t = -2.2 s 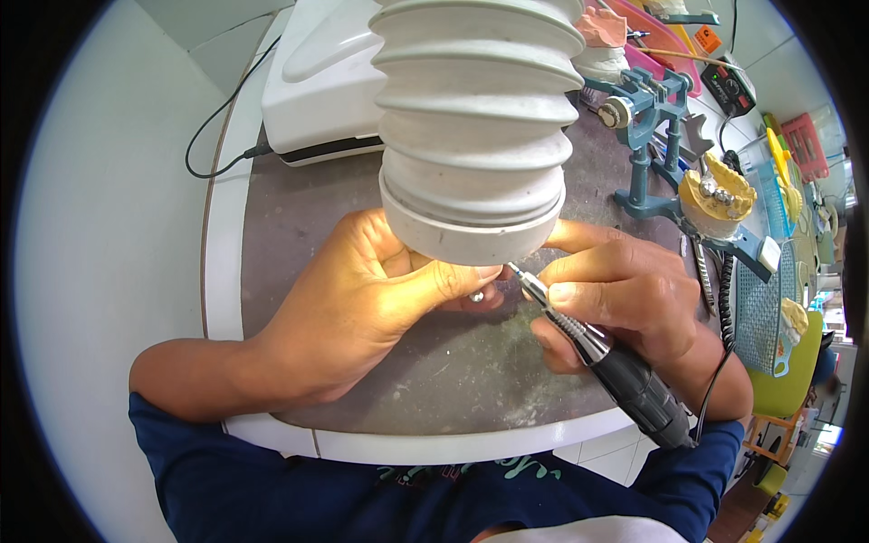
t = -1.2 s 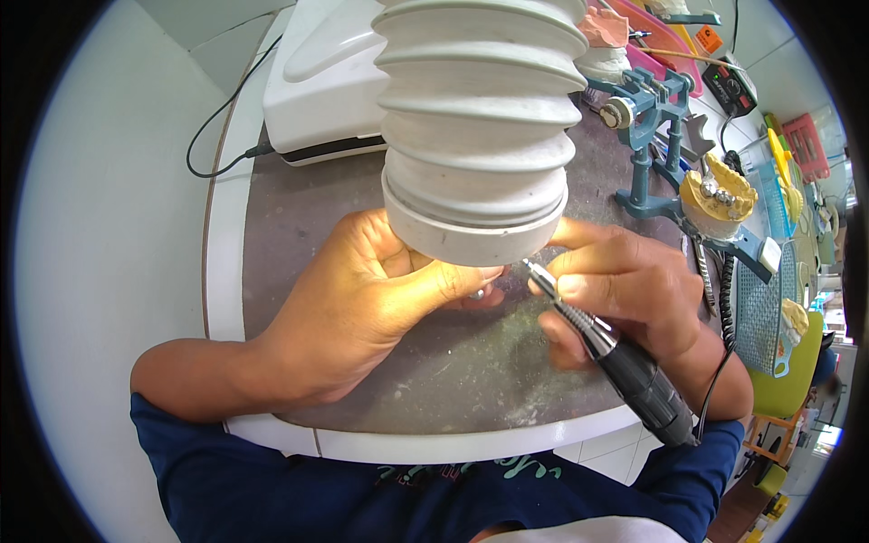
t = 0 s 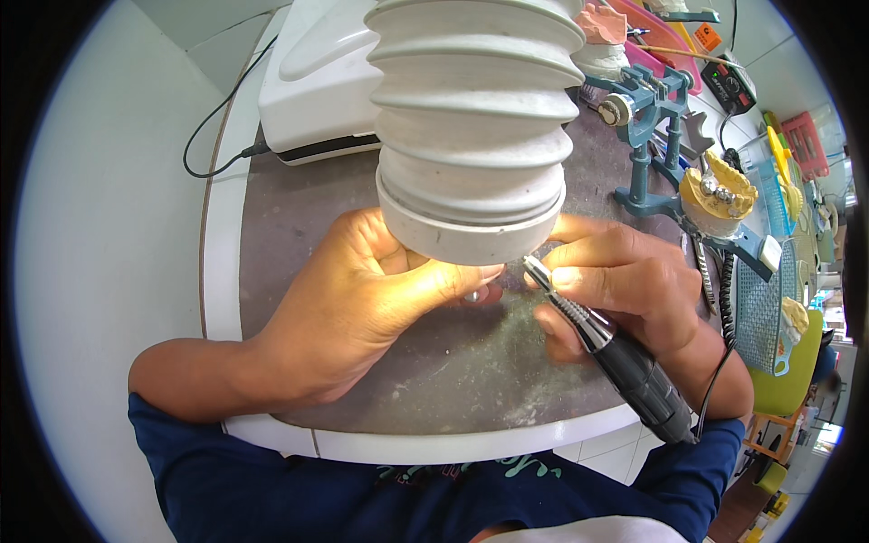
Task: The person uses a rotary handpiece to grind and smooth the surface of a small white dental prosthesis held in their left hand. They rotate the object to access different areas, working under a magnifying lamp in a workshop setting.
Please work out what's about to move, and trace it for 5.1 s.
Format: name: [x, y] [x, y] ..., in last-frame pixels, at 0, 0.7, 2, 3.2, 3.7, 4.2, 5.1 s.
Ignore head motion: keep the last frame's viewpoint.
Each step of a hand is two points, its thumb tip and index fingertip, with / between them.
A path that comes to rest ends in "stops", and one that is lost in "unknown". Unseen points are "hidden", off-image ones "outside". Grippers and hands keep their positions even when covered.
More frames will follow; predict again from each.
black and silver rotary handpiece: [619, 357] [619, 362] [621, 361] [651, 413] [663, 382] [640, 345] [618, 357]
small metallic dental prosthesis: [472, 295] [476, 294] [496, 294] [511, 261] hidden hidden hidden
left hand: [490, 269]/[501, 228] [490, 269]/[503, 225] [494, 271]/[503, 223] [491, 289]/[501, 258] [463, 274]/[472, 226] [470, 267]/[477, 255] [479, 296]/[478, 268]
right hand: [528, 315]/[561, 276] [529, 314]/[562, 274] [533, 315]/[566, 279] [583, 380]/[608, 360] [571, 367]/[595, 330] [543, 305]/[580, 280] [527, 330]/[552, 297]

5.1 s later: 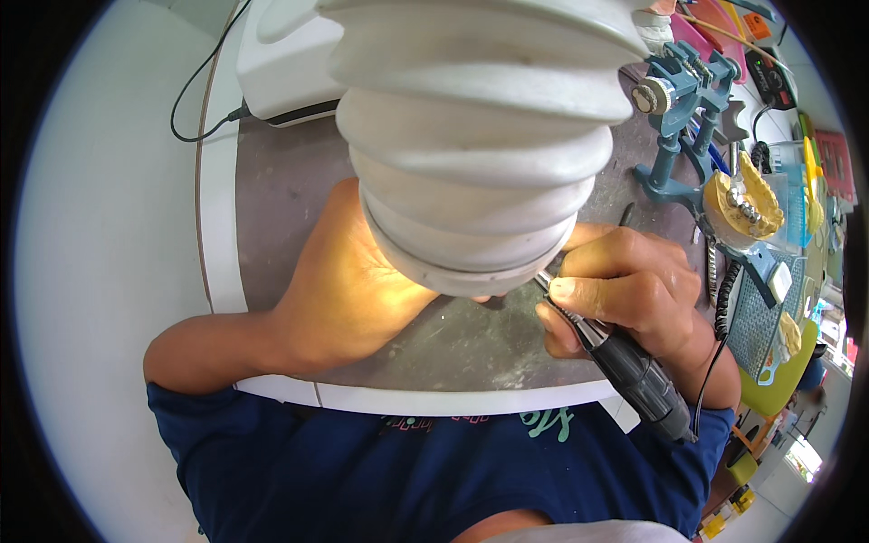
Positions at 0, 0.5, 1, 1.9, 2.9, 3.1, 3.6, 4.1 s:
left hand: [487, 272]/[489, 243] [494, 265]/[494, 245] [496, 267]/[499, 233] [485, 262]/[461, 186] [474, 255]/[451, 145] [469, 256]/[442, 171] [487, 264]/[461, 186] [495, 240]/[503, 198]
right hand: [533, 306]/[561, 286] [554, 304]/[569, 285] [551, 302]/[567, 284] [554, 305]/[569, 282] [546, 300]/[570, 283] stops

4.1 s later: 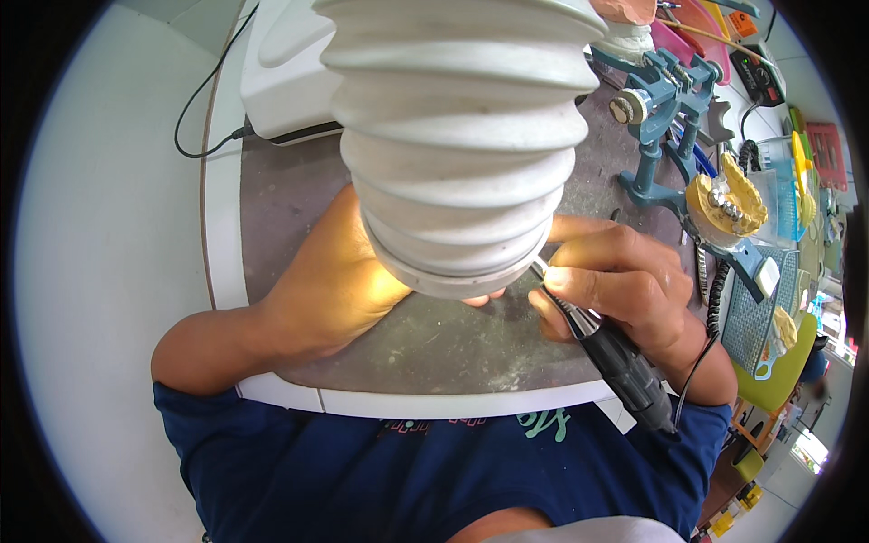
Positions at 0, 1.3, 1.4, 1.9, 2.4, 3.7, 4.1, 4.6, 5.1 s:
left hand: [479, 249]/[487, 209] [481, 255]/[482, 179] [483, 255]/[485, 189] [482, 251]/[479, 186] [461, 242]/[469, 201] [484, 288]/[473, 219] [484, 282]/[475, 188] [489, 297]/[485, 213] [481, 289]/[476, 200]

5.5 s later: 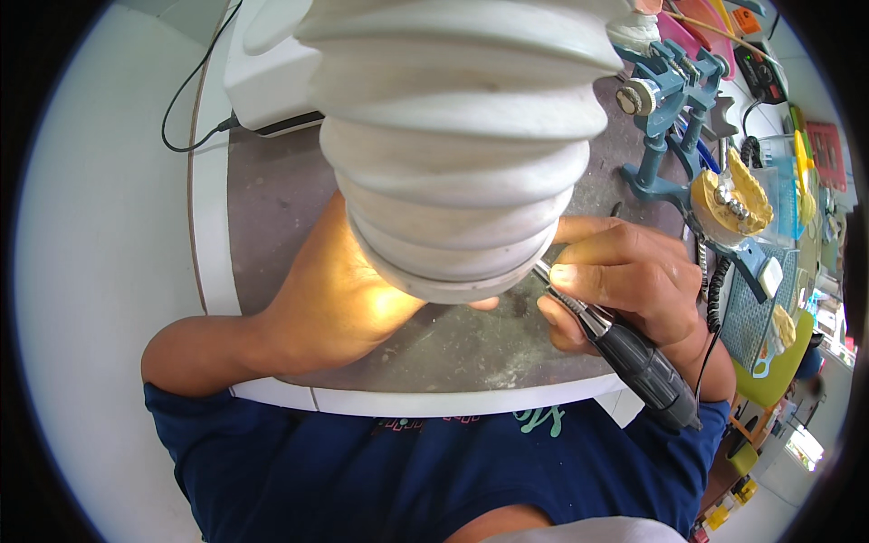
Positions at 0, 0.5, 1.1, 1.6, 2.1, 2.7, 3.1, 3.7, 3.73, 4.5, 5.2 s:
black and silver rotary handpiece: [621, 346] [622, 345] [626, 346] [620, 344] [623, 344] [632, 351] [613, 340] [598, 337] stops
left hand: [481, 284]/[478, 198] [466, 273]/[437, 178] [470, 279]/[433, 182] [477, 282]/[455, 191] [468, 266]/[447, 175] [478, 254]/[486, 213] [462, 250]/[472, 201] [459, 243]/[468, 202] [460, 245]/[469, 196] [458, 242]/[472, 181] [458, 236]/[472, 174]
right hand: [536, 292]/[563, 277] [539, 294]/[566, 279] [541, 296]/[569, 276] [539, 293]/[566, 271] [540, 291]/[566, 275] [540, 293]/[567, 276] [523, 257]/[556, 251] [514, 267]/[533, 247] [514, 268]/[534, 248] [520, 270]/[532, 244] [515, 267]/[524, 245]

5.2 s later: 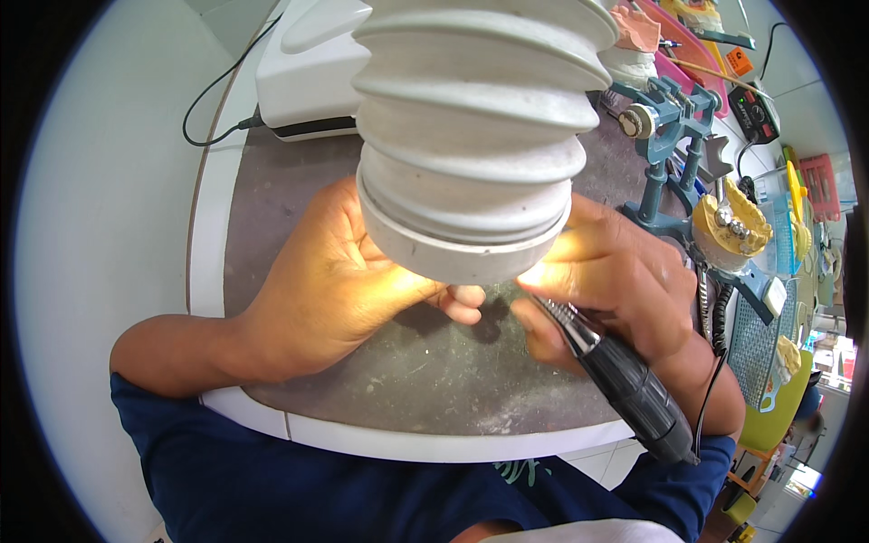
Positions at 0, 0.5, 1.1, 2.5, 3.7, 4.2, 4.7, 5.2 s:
left hand: [466, 251]/[481, 198] [468, 257]/[482, 197] [469, 247]/[485, 204] [455, 227]/[487, 222] [460, 279]/[486, 240] [472, 282]/[489, 233] stops
right hand: [520, 295]/[535, 262] [521, 295]/[536, 262] [517, 291]/[531, 264] [511, 300]/[537, 269] [525, 306]/[550, 278] [513, 317]/[537, 286] stops

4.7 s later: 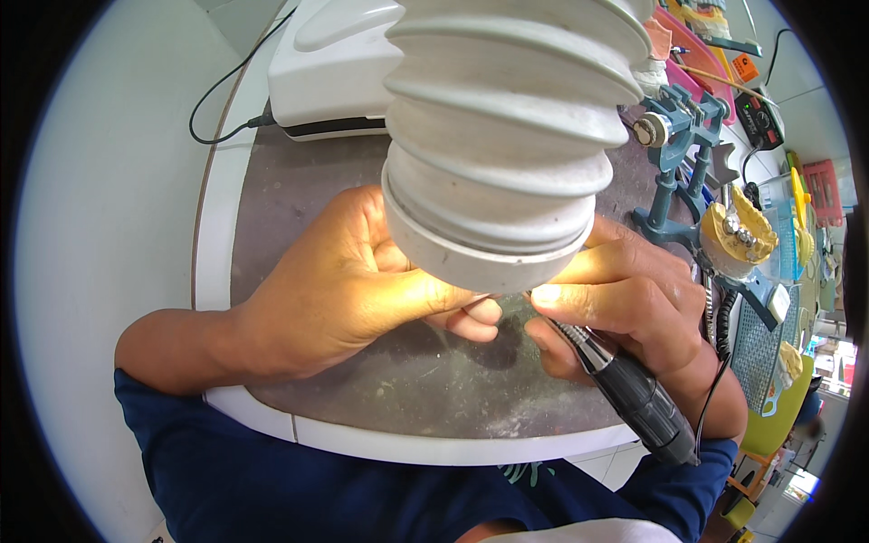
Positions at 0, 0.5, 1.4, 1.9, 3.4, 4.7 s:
black and silver rotary handpiece: [619, 379] [621, 379] [624, 375] [633, 366] [631, 363] [639, 375]
right hand: [527, 315]/[550, 285] [528, 313]/[549, 288] [533, 313]/[551, 282] [535, 304]/[558, 271] [532, 300]/[553, 265] [541, 304]/[558, 280]

